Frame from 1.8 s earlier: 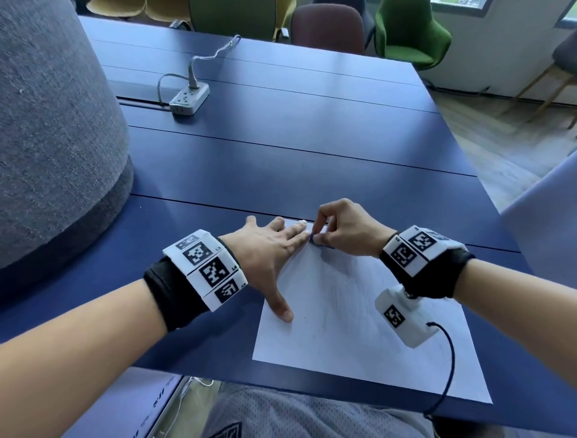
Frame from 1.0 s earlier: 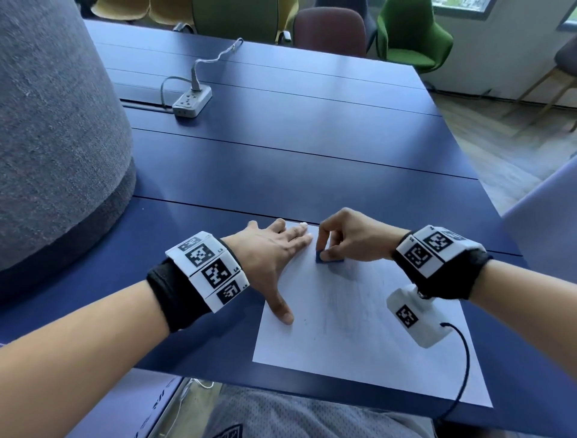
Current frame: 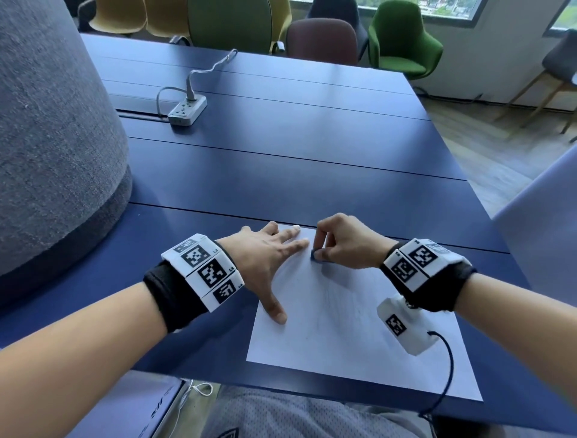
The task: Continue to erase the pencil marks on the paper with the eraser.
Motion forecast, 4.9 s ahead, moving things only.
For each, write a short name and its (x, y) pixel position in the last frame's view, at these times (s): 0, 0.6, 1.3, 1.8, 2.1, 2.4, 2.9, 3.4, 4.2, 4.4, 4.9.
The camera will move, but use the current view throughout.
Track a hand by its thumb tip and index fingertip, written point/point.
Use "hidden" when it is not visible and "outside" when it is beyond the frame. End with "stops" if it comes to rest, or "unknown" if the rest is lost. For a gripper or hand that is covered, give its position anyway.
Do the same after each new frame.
small blue eraser: (315, 256) (315, 265) (310, 279) (312, 281) (314, 281) (314, 286) (312, 323) (310, 337) (314, 298) (309, 318) (305, 277)
right hand: (315, 257)/(317, 254) (315, 266)/(318, 261) (310, 280)/(309, 275) (312, 282)/(311, 278) (314, 283)/(313, 279) (315, 285)/(316, 283) (313, 319)/(315, 316) (310, 336)/(313, 333) (316, 296)/(315, 292) (311, 318)/(311, 315) (305, 278)/(304, 274)

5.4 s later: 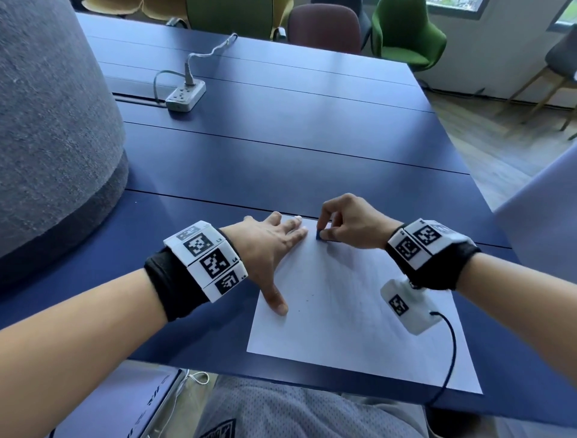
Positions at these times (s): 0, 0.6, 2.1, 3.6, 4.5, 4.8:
small blue eraser: (319, 235) (320, 233) (322, 282) (317, 264) (317, 256) (320, 288)
right hand: (320, 235)/(320, 234) (320, 232)/(321, 231) (321, 280)/(324, 275) (319, 265)/(319, 263) (318, 257)/(320, 254) (321, 287)/(324, 286)

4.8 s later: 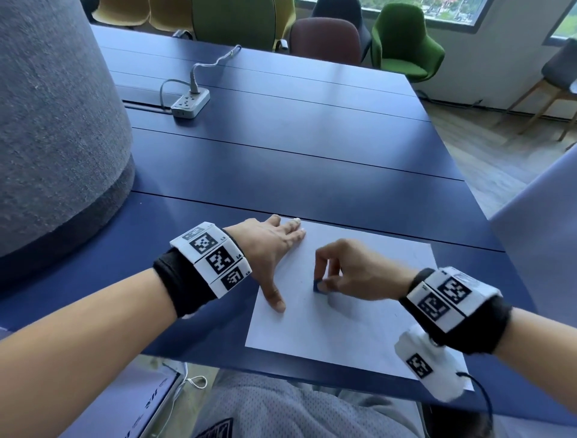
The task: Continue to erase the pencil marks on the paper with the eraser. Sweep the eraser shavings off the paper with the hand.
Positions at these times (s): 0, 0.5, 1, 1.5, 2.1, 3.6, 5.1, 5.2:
small blue eraser: (317, 286) (316, 290) (312, 312) (386, 333) (396, 334) (396, 335) (398, 333) (402, 316)
left hand: (281, 308)/(305, 226) (281, 309)/(305, 227) (281, 310)/(305, 226) (280, 317)/(301, 232) (382, 356)/(358, 304) (353, 292)/(338, 238) (322, 283)/(313, 237) (319, 286)/(315, 240)
right hand: (318, 286)/(321, 284) (318, 292)/(320, 290) (312, 313)/(314, 310) (378, 340)/(380, 337) (389, 339)/(394, 337) (385, 336)/(395, 340) (384, 338)/(393, 338) (389, 321)/(397, 322)

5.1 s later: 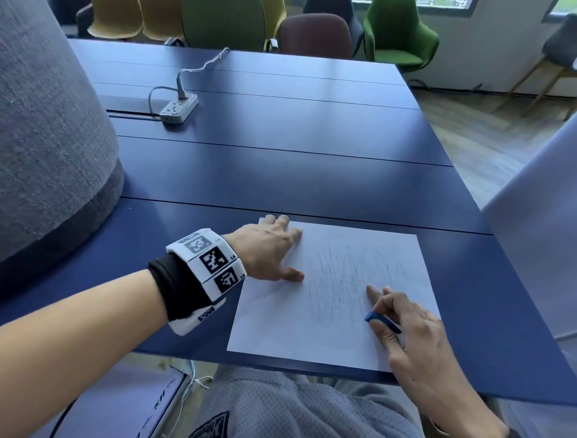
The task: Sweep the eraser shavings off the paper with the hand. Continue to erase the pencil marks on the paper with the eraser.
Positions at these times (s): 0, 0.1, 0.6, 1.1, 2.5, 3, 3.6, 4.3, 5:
small blue eraser: (379, 319) (380, 302) (320, 237) (315, 234) (312, 246) (312, 239) (312, 235) (316, 242) (316, 260)
left hand: (305, 275)/(298, 231) (303, 279)/(299, 233) (292, 294)/(299, 239) stops
right hand: (367, 325)/(373, 324) (369, 308)/(374, 308) (319, 238)/(321, 233) (317, 235)/(317, 232) (311, 245)/(311, 242) (312, 238)/(312, 235) (312, 235)/(312, 233) (318, 243)/(317, 241) (317, 259)/(316, 256)

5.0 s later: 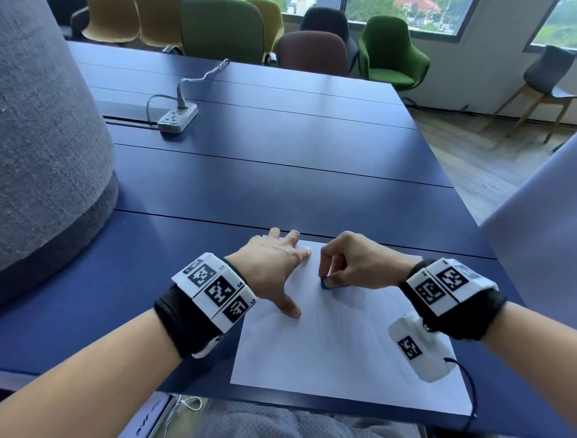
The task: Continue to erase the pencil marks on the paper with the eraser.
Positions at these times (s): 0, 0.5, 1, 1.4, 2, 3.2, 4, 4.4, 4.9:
small blue eraser: (324, 284) (326, 260) (320, 304) (315, 296) (315, 310) (321, 291) (320, 268) (320, 257) (329, 278)
right hand: (324, 283)/(323, 280) (328, 260)/(326, 259) (320, 303)/(320, 298) (317, 295)/(318, 293) (318, 310)/(316, 307) (325, 292)/(321, 289) (320, 268)/(318, 265) (321, 256)/(320, 255) (328, 276)/(327, 274)

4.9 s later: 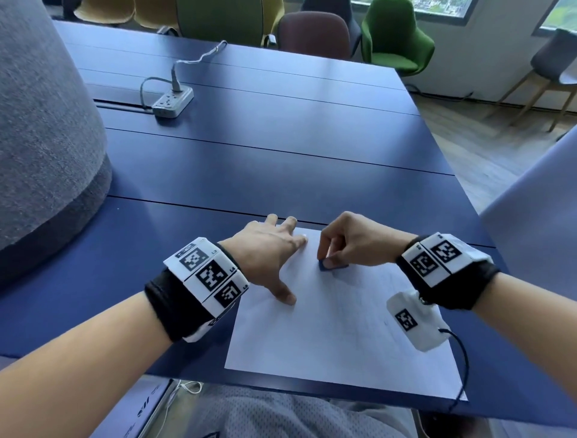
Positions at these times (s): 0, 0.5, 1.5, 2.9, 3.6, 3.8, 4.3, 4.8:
small blue eraser: (325, 266) (328, 250) (329, 270) (324, 265) (324, 288) (326, 271) (329, 280) (330, 289)
left hand: (294, 305)/(302, 245) (292, 305)/(302, 244) (291, 303)/(307, 242) (294, 303)/(317, 240) stops
right hand: (324, 263)/(322, 261) (329, 249)/(329, 247) (329, 268)/(330, 266) (330, 265)/(324, 264) (334, 286)/(327, 289) (337, 270)/(329, 272) (335, 276)/(330, 278) (339, 286)/(332, 289)

